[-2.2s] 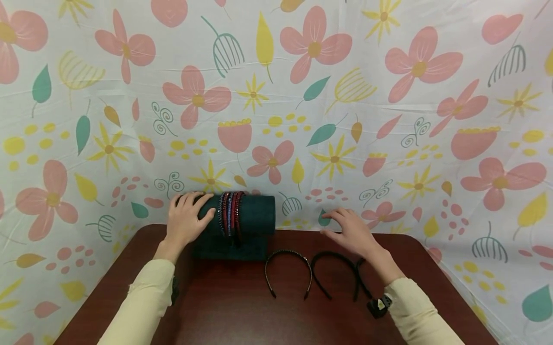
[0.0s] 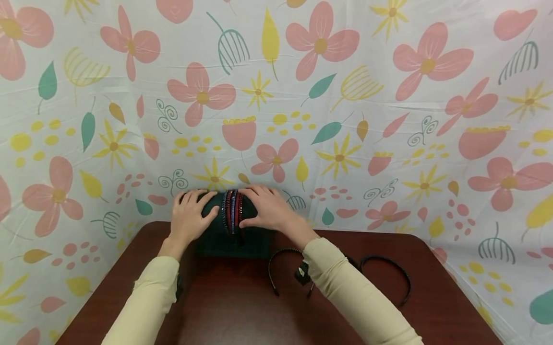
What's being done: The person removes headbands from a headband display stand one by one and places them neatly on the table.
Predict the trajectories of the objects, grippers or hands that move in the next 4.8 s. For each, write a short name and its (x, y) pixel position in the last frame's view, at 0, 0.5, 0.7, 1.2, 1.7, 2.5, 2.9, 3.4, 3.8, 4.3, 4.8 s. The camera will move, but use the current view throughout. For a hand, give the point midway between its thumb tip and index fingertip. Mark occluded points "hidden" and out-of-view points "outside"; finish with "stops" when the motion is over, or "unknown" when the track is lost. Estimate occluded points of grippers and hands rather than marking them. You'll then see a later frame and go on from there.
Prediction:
dark beaded headband: (240, 210) (239, 211) (241, 211) (249, 211) (261, 212) (286, 214) (299, 215) (314, 217) (329, 222) (351, 230) (377, 246)
right hand: (248, 207) (245, 211) (247, 211) (255, 212) (267, 211) (291, 211) (303, 212) (320, 213) (336, 218) (357, 223) (379, 234)

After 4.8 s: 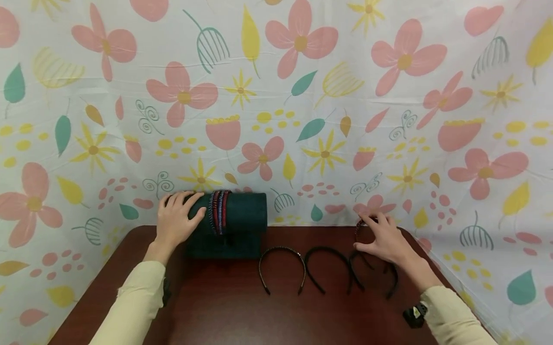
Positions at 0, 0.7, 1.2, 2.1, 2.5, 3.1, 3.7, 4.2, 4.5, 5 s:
dark beaded headband: (363, 240) (391, 262) (402, 269) (411, 279) (415, 280) (422, 281) stops
right hand: (365, 228) (391, 246) (402, 251) (411, 260) (411, 260) (421, 242) (395, 221) (357, 215) (338, 212) (319, 208)

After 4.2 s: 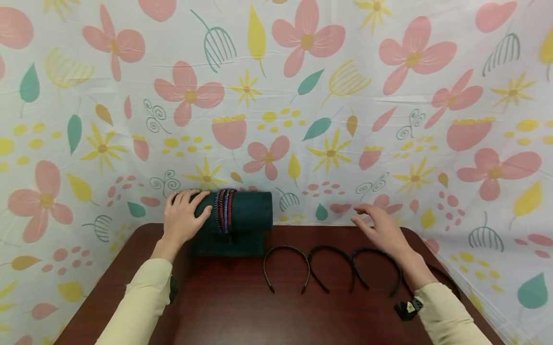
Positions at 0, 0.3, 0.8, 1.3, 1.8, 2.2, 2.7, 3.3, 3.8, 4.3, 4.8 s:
right hand: (363, 214) (344, 212) (325, 208) (299, 204) (276, 201) (266, 201) (256, 199) (239, 200) (237, 202) (240, 207) (245, 210)

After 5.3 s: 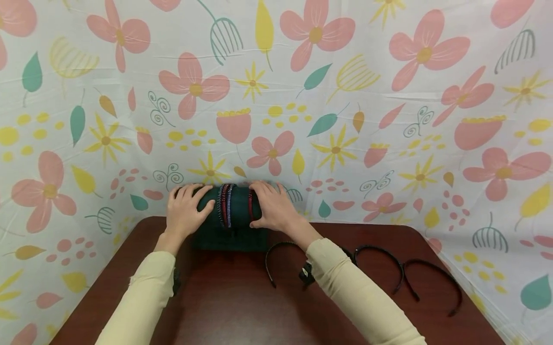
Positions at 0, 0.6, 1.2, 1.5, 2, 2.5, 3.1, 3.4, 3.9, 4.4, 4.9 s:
red headband: (251, 205) (266, 206) (282, 207) (287, 215) (286, 235) (280, 262) (270, 287) (270, 302) (273, 313) stops
right hand: (258, 205) (274, 203) (288, 205) (293, 212) (290, 229) (283, 250) (268, 276) (264, 294) (263, 313) (261, 318) (259, 311)

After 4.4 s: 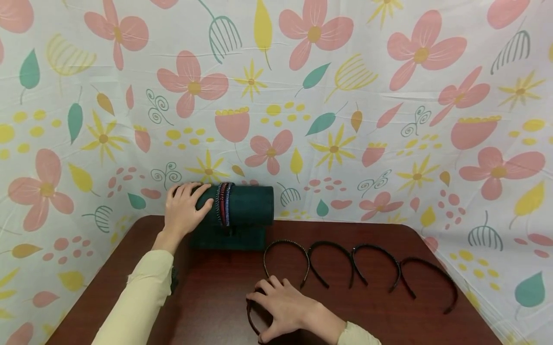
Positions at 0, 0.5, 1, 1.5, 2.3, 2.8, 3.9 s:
right hand: (259, 316) (257, 309) (256, 274) (252, 244) (243, 213) (236, 202) (240, 204)

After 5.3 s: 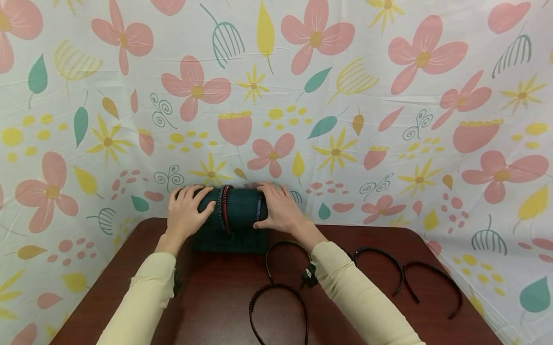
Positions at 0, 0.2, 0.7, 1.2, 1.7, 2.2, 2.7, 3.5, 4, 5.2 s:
light blue headband: (258, 208) (262, 208) (271, 209) (284, 214) (296, 232) (302, 245) (310, 260) (322, 284) (326, 295) (332, 313)
right hand: (264, 206) (267, 206) (276, 206) (288, 213) (300, 225) (305, 236) (310, 249) (318, 275) (322, 287) (319, 305)

